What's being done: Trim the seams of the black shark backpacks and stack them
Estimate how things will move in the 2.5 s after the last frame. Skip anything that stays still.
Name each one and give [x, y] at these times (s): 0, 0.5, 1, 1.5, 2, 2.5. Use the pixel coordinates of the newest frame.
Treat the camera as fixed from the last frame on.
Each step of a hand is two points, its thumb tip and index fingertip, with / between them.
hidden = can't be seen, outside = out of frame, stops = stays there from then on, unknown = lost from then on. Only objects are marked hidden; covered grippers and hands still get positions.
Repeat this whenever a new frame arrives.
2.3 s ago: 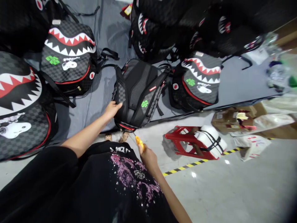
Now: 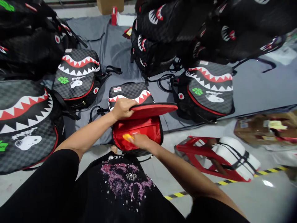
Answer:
yellow air blow gun with hose: [128, 138] [134, 138] [140, 138] [146, 138] [152, 140] hidden
left hand: [134, 108]/[137, 106] [132, 104]/[132, 107] [135, 103]/[134, 106] [139, 102]/[136, 104] [142, 103]/[139, 104] [141, 103]/[139, 104]

